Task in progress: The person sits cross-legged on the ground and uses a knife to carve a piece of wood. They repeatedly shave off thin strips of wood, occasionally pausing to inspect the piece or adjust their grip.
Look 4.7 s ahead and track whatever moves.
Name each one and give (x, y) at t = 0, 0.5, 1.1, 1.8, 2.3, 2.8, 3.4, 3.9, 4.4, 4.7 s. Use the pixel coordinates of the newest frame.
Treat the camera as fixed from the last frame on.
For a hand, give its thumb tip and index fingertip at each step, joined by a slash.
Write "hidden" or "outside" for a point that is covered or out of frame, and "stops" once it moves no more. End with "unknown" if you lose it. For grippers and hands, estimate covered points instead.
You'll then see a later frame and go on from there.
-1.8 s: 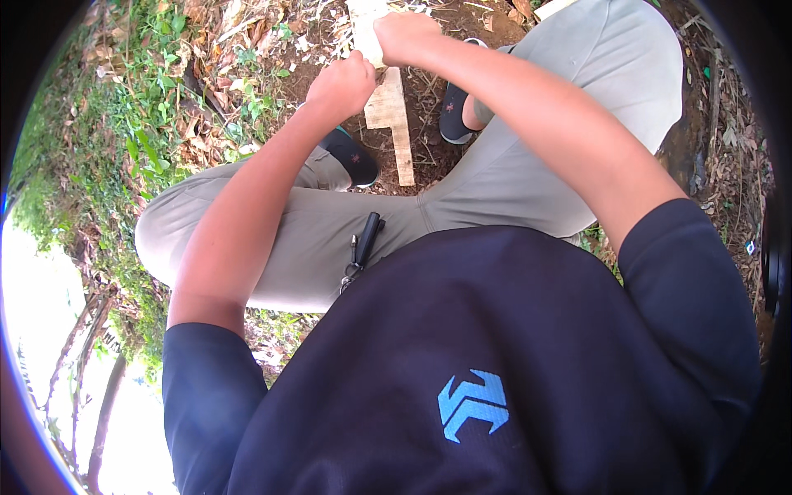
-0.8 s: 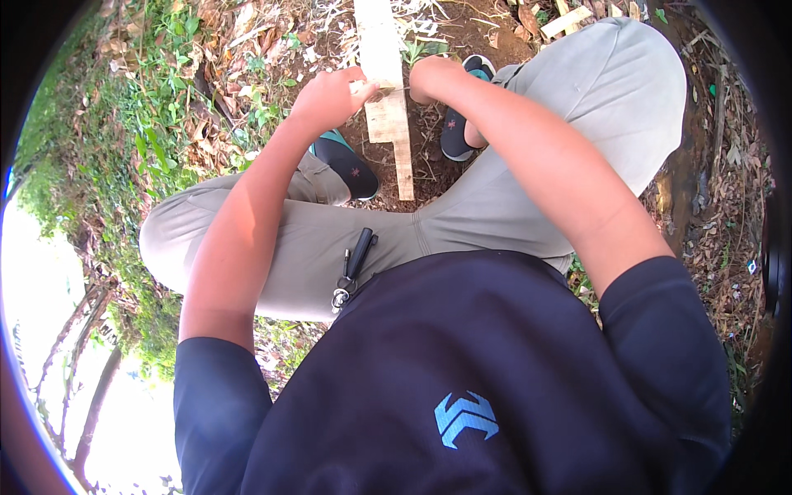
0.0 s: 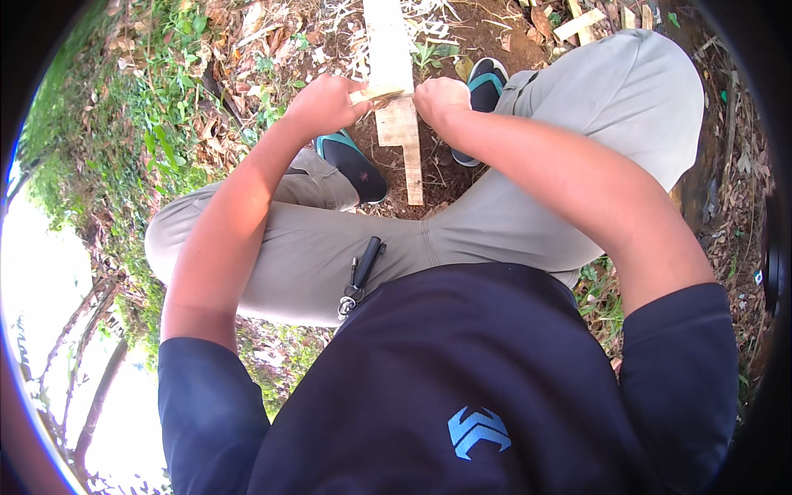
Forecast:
short piece of wood: (374, 95) (368, 94) (360, 96) (359, 103) (358, 106) (353, 98) (348, 99) (350, 102) (356, 97) (330, 68)
knife: (407, 94) (404, 96) (398, 98) (396, 93) (391, 93) (397, 91) (402, 82) (397, 74) (425, 31) outside
left hand: (368, 105)/(363, 91) (361, 101)/(355, 86) (349, 107)/(345, 92) (343, 119)/(337, 103) (335, 130)/(325, 126) (316, 115)/(313, 113) (327, 125)/(313, 123) (336, 131)/(318, 135) (341, 120)/(323, 131) (326, 96)/(312, 97)
right hand: (436, 109)/(430, 104) (436, 109)/(432, 105) (430, 111)/(429, 110) (424, 94)/(419, 91) (418, 99)/(417, 96) (428, 93)/(424, 90) (431, 73)/(433, 77) (425, 54)/(429, 55) (454, 20)/(455, 18) outside

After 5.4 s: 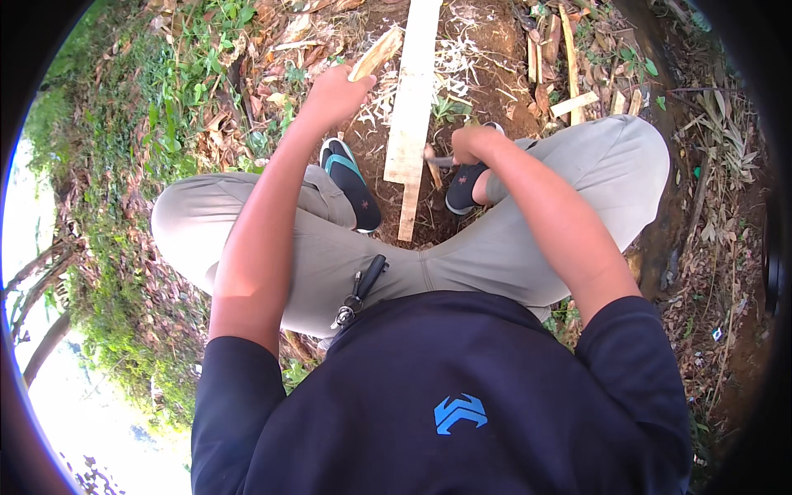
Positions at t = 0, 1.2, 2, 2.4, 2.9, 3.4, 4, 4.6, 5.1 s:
short piece of wood: (374, 57) (394, 136) stops
knife: (443, 161) (409, 144) (410, 147) (408, 141) (415, 127) (407, 142) (409, 134) (408, 144) (410, 137)
left hand: (371, 79)/(354, 82) (385, 138)/(367, 157) (393, 164)/(381, 170) (399, 159)/(384, 168) (396, 161)/(380, 168) (388, 159)/(375, 167) (394, 161)/(383, 169) (389, 162)/(375, 170) (398, 161)/(379, 170)
right hand: (463, 160)/(466, 154) (426, 182)/(428, 184) (427, 186)/(432, 169) (422, 180)/(426, 160) (440, 159)/(437, 158) (422, 187)/(428, 167) (428, 175)/(431, 157) (436, 185)/(436, 181) (427, 176)/(429, 162)

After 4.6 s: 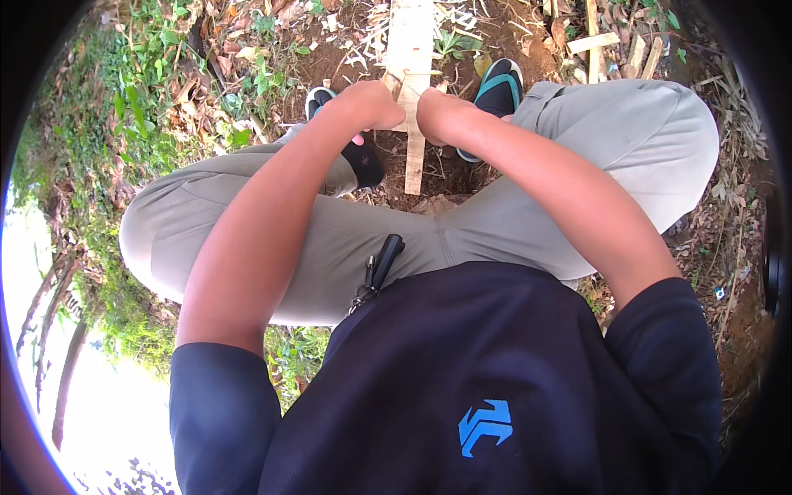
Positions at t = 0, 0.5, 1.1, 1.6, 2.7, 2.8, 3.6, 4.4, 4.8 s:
knife: (408, 89) (409, 79) (441, 70) (412, 57) (413, 94) (411, 94) (417, 100) (408, 91) (408, 86)
left hand: (389, 116)/(372, 125) (399, 114)/(377, 126) (392, 115)/(371, 119) (392, 117)/(368, 118) (393, 108)/(370, 118) (394, 108)/(369, 118) (398, 109)/(375, 117) (396, 104)/(381, 110) (400, 105)/(381, 113)
right hand: (445, 135)/(444, 129) (432, 122)/(433, 104) (464, 92)/(460, 88) (450, 66)/(448, 66) (441, 130)/(443, 115) (434, 131)/(438, 113) (442, 152)/(443, 132) (407, 139)/(428, 115) (411, 132)/(418, 113)

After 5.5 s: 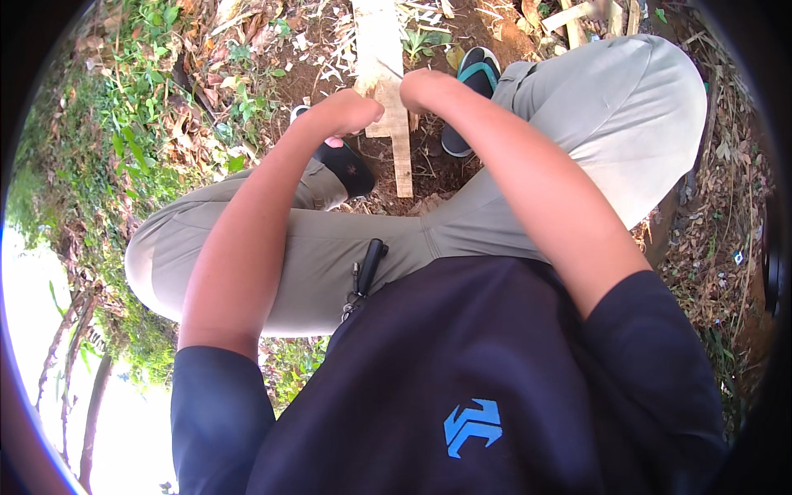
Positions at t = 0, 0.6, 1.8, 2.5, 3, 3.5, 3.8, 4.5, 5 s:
knife: (391, 71) (385, 91) (391, 78) (391, 83) (391, 87) (395, 88) (395, 101) (378, 82) (383, 83)
left hand: (379, 115)/(359, 126) (376, 117)/(361, 128) (366, 108)/(348, 115) (363, 113)/(341, 127) (353, 100)/(333, 118) (351, 105)/(338, 105) (358, 116)/(336, 117) (344, 94)/(329, 98) (350, 98)/(337, 93)
right hand: (422, 109)/(419, 104) (404, 137)/(408, 119) (421, 113)/(416, 110) (411, 109)/(408, 105) (432, 126)/(427, 119) (429, 128)/(423, 120) (430, 145)/(422, 133) (419, 116)/(412, 113) (412, 108)/(407, 105)

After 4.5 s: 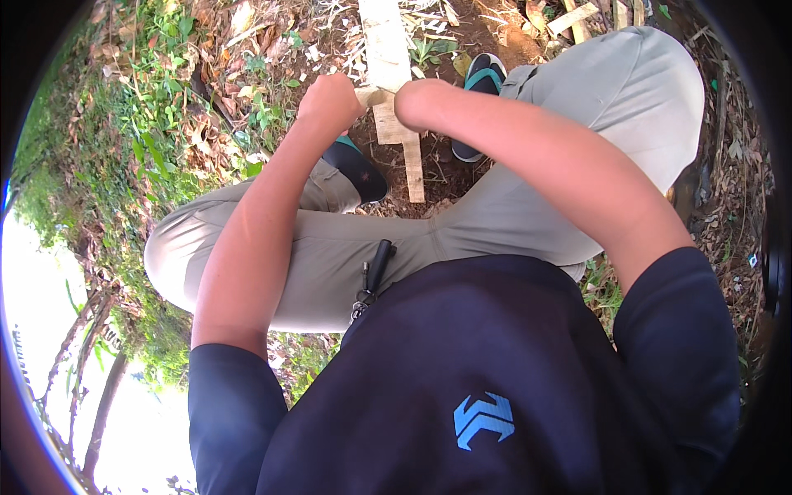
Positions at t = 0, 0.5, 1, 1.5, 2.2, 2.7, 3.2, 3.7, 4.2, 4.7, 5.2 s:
left hand: (355, 103)/(341, 107) (361, 106)/(348, 103) (355, 121)/(353, 108) (358, 115)/(348, 110) (350, 103)/(339, 102) (350, 102)/(339, 99) (355, 100)/(343, 102) (357, 99)/(344, 99) (363, 108)/(355, 101) (362, 107)/(359, 102) (362, 101)/(350, 97)
right hand: (428, 123)/(421, 120) (422, 116)/(418, 113) (430, 121)/(425, 114) (431, 141)/(427, 138) (410, 126)/(405, 122) (407, 126)/(405, 121) (411, 134)/(408, 121) (405, 121)/(407, 105) (428, 115)/(431, 118) (420, 132)/(421, 124) (431, 121)/(427, 111)

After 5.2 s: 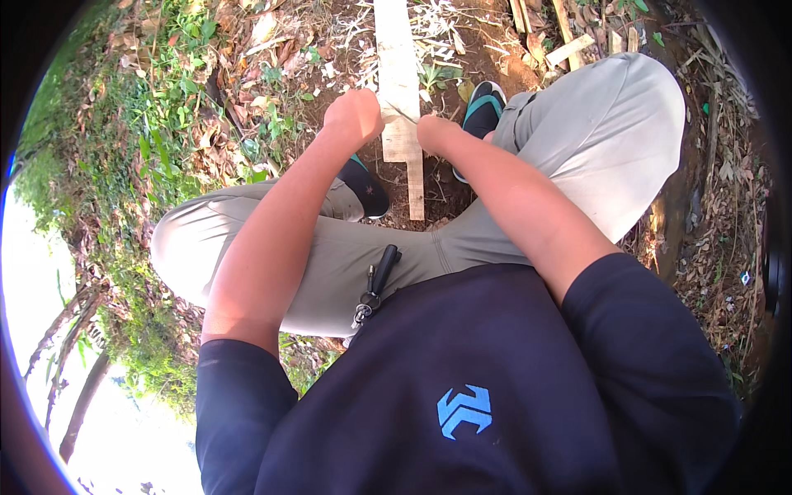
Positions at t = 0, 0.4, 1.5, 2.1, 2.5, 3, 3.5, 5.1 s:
knife: (406, 116) (409, 100) (421, 30) outside outside (474, 17) (443, 35) (400, 107)
left hand: (371, 119)/(361, 115) (365, 124)/(357, 119) (377, 125)/(369, 117) (376, 132)/(367, 126) (376, 122)/(361, 119) (386, 117)/(362, 113) (384, 125)/(361, 117) (374, 144)/(363, 136)
right hand: (433, 144)/(429, 135) (424, 113)/(426, 111) (440, 62)/(447, 66) (543, 30)/(552, 36) (430, 61)/(429, 52) (458, 60)/(463, 52) (447, 69)/(449, 58) (448, 128)/(440, 128)

